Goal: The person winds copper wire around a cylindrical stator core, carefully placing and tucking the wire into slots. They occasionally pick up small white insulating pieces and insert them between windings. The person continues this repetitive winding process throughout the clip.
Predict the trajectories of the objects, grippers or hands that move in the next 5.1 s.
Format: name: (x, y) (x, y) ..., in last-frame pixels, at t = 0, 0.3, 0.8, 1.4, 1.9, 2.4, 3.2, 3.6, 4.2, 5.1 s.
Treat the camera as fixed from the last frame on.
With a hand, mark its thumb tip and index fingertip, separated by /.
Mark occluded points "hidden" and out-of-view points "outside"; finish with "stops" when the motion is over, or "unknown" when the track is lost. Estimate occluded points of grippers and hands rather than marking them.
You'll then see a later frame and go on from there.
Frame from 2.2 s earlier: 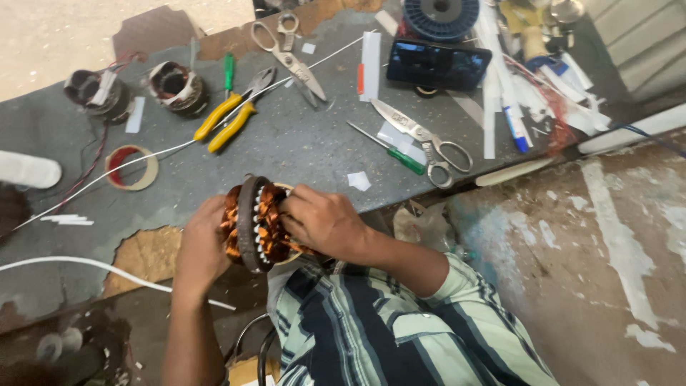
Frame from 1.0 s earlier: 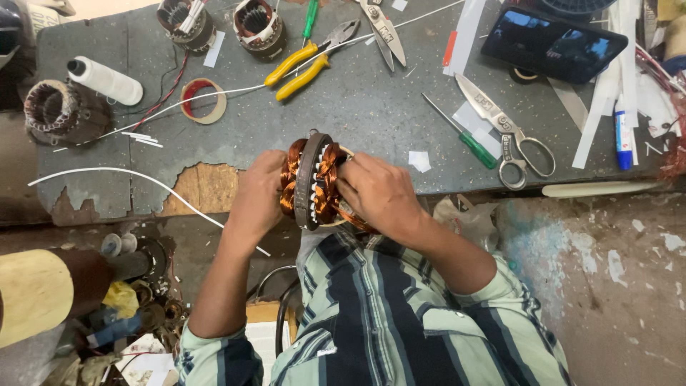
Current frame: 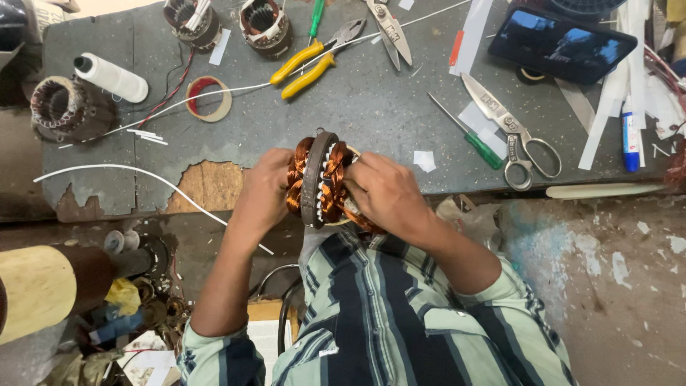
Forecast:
small white insulating piece: hidden hidden hidden hidden (442, 146) (452, 182) hidden hidden hidden hidden
left hand: (300, 179)/(308, 166) (302, 181)/(311, 167) (311, 171)/(310, 164) (272, 190)/(281, 171) (272, 245)/(279, 231) (369, 273)/(370, 261) (380, 241)/(387, 229) (377, 240)/(379, 231) (378, 241)/(379, 234) (380, 245)/(379, 237)
right hand: (346, 182)/(351, 176) (348, 180)/(351, 174) (347, 178)/(355, 176) (430, 170)/(422, 158) (458, 168)/(458, 142) (451, 203)/(459, 191) (391, 238)/(395, 230) (392, 241)/(395, 235) (392, 239)/(390, 232) (396, 246)/(393, 244)

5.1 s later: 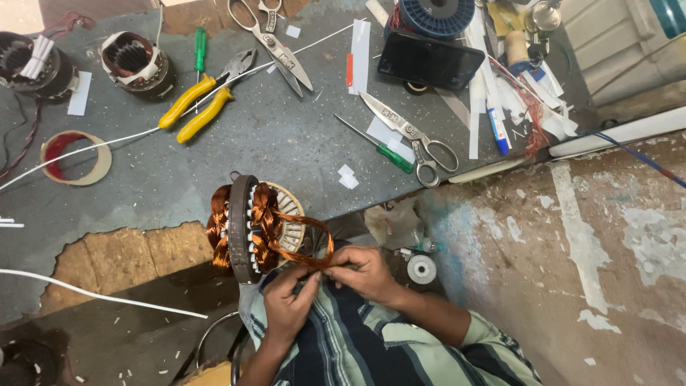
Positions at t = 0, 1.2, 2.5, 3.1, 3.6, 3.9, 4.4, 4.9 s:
left hand: (315, 275)/(312, 267) (241, 224)/(236, 203) (234, 224)/(232, 202) (234, 225)/(231, 205) (234, 225)/(231, 206) (235, 225)/(233, 206) (232, 229)/(234, 209) (235, 232)/(232, 211)
right hand: (331, 271)/(327, 270) (373, 226)/(374, 220) (364, 228)/(365, 222) stops

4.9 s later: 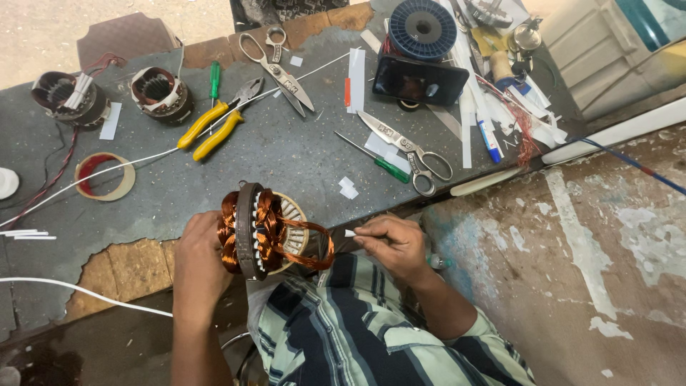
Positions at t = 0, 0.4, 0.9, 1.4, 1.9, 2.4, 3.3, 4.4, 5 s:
small white insulating piece: (350, 233) (322, 221) hidden hidden hidden hidden hidden hidden hidden
left hand: (242, 243)/(240, 224) (228, 244)/(231, 226) (237, 238)/(232, 233) (235, 238)/(232, 230) (240, 235)/(235, 233) (241, 244)/(238, 230) (244, 241)/(241, 228) (247, 237)/(239, 197) (240, 236)/(246, 203)
right hand: (359, 238)/(359, 232) (330, 226)/(334, 220) (283, 226)/(284, 220) (282, 229)/(283, 221) (283, 230)/(286, 224) (281, 225)/(284, 217) (295, 230)/(284, 221) (298, 236)/(280, 227) (278, 225)/(263, 184)

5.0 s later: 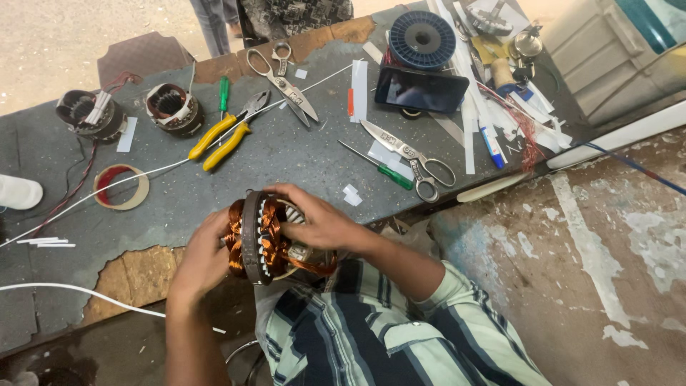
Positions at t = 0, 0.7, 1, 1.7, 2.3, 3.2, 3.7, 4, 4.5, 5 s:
left hand: (243, 238)/(249, 207) (247, 238)/(249, 207) (249, 228)/(250, 207) (268, 252)/(233, 239) (277, 255)/(231, 255) (282, 276)/(240, 271) (315, 288)/(315, 274) (321, 294)/(313, 288) (310, 318)/(303, 303) (321, 277)/(335, 252)
right hand: (279, 227)/(265, 188) (279, 232)/(259, 200) (271, 230)/(259, 194) (305, 236)/(295, 223) (301, 249)/(287, 242) (329, 272)/(321, 269) (337, 266)/(330, 264) (340, 262)/(334, 258) (354, 257)/(332, 266) (316, 287)/(308, 277)

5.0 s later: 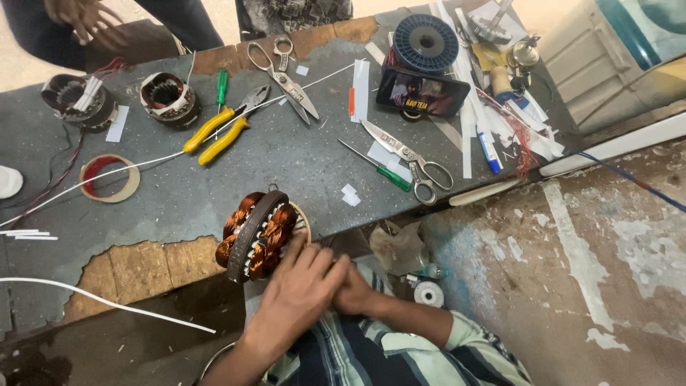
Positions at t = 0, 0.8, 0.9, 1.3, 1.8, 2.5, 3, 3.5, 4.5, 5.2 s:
stator core with copper windings: (256, 236) (268, 231) (269, 231) (263, 230) (262, 226) (264, 222) (260, 224) (258, 226) (261, 231) (260, 234)
left hand: (325, 278)/(341, 253) (304, 290)/(293, 282) (290, 291)/(279, 286) (293, 289)/(290, 281) (212, 246)/(160, 211) (228, 220)/(233, 201) (228, 234)/(234, 216) (233, 248)/(230, 240) (226, 253)/(218, 254) (227, 251)/(232, 239)
right hand: (314, 286)/(306, 275) (294, 265)/(288, 250) (296, 266)/(290, 251) (289, 263)/(282, 252) (289, 260)/(274, 250) (286, 237)/(279, 227) (285, 242)/(281, 228) (282, 241)/(283, 230) (287, 244)/(286, 231) (294, 241)/(286, 238)

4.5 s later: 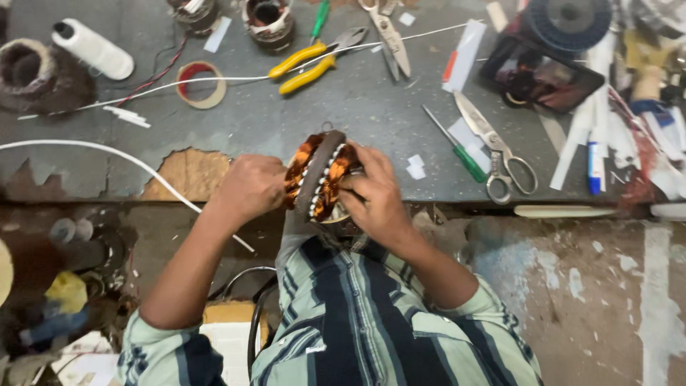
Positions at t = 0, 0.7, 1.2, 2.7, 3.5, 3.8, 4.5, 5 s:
small white insulating piece: (415, 161) (415, 161) (421, 154) (427, 185) hidden hidden hidden hidden
left hand: (282, 187)/(275, 186) (284, 185)/(291, 175) (282, 179)/(288, 175) (284, 180)/(290, 172) (291, 183)/(291, 173) (290, 181)/(291, 173) (284, 181)/(287, 169) (294, 181)/(302, 164)
right hand: (341, 195)/(343, 182) (349, 194)/(342, 189) (437, 181)/(426, 157) (429, 187)/(429, 181) (342, 188)/(343, 182) (341, 190)/(347, 182) (341, 187)/(346, 182) (342, 188)/(333, 173)

